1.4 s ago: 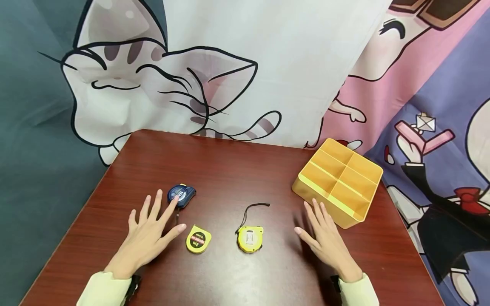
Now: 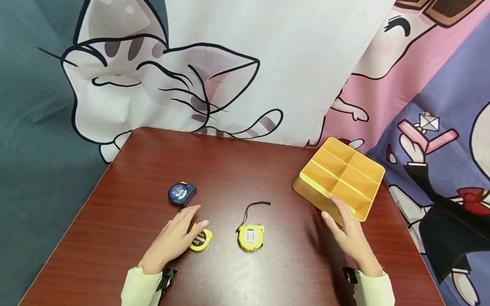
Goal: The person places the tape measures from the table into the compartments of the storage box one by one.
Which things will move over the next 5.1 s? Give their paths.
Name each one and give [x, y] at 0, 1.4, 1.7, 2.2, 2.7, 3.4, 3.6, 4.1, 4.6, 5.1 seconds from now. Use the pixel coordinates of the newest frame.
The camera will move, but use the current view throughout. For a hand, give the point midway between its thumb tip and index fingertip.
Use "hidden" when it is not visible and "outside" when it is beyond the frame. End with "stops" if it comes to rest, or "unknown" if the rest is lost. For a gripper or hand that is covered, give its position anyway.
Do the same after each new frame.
yellow six-compartment storage box: [341, 178] [341, 178] [341, 178] [341, 178] [341, 178] [339, 179] [337, 178] [330, 178] [319, 177] [307, 177]
left hand: [201, 215] [236, 209] [243, 205] [261, 200] [278, 188] [301, 183] [306, 185] [300, 183] [286, 180] [269, 169]
right hand: [327, 207] [363, 202] [371, 198] [373, 198] [370, 200] [369, 202] [365, 202] [348, 205] [342, 202] [357, 193]

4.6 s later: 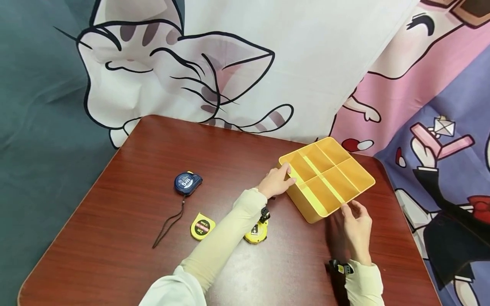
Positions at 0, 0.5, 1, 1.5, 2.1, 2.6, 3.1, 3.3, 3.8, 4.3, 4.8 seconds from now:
yellow six-compartment storage box: [326, 176] [315, 175] [298, 170] [283, 165] [266, 163] [260, 162] stops
left hand: [293, 177] [276, 165] [258, 158] [245, 167] [225, 170] [219, 168] stops
right hand: [349, 202] [364, 194] [338, 189] [318, 191] [300, 192] [299, 190] [299, 192] [300, 192] [303, 184] [283, 188] [267, 198]

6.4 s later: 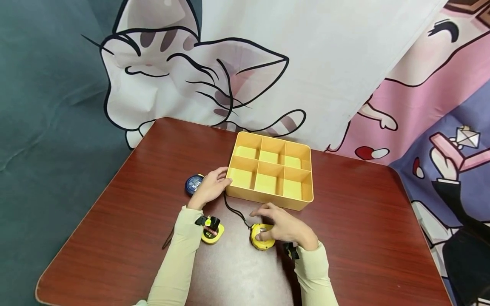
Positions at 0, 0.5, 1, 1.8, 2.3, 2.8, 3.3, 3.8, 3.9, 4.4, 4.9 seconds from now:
right hand: [254, 228] [252, 242] [250, 244] [251, 244] stops

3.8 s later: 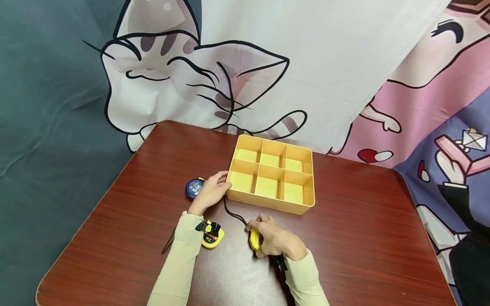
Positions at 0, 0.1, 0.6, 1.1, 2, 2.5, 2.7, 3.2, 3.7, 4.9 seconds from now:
yellow tape measure with black strap: [256, 239] [256, 239] [256, 237] [257, 237] [260, 236] [261, 236] [262, 236] [262, 236] [261, 236] [271, 233]
right hand: [252, 246] [251, 246] [251, 243] [252, 245] [256, 243] [257, 241] [257, 240] [257, 241] [256, 241] [265, 237]

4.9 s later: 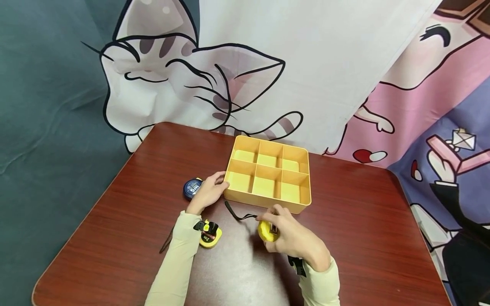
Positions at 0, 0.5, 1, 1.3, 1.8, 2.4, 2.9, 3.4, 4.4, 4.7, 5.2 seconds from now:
yellow tape measure with black strap: [268, 231] [270, 231] [271, 231] [271, 231] [273, 231] [275, 230] [277, 229] [278, 229] [286, 227] [288, 225] [291, 224]
right hand: [263, 235] [263, 235] [264, 236] [264, 236] [266, 236] [268, 235] [269, 235] [270, 234] [278, 232] [280, 230] [282, 228]

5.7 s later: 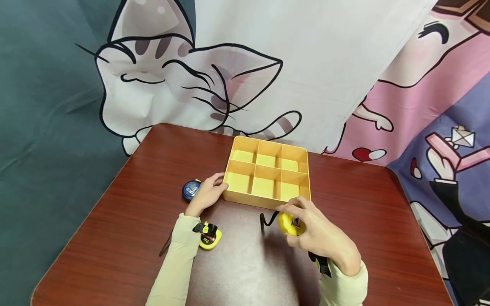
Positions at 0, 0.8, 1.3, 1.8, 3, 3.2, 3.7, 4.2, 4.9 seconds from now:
yellow tape measure with black strap: [292, 223] [297, 219] [297, 217] [293, 217] [297, 214] [297, 212] [299, 210] [300, 208] [302, 204]
right hand: [283, 227] [287, 222] [289, 221] [284, 220] [288, 217] [289, 216] [291, 213] [292, 211] [293, 207]

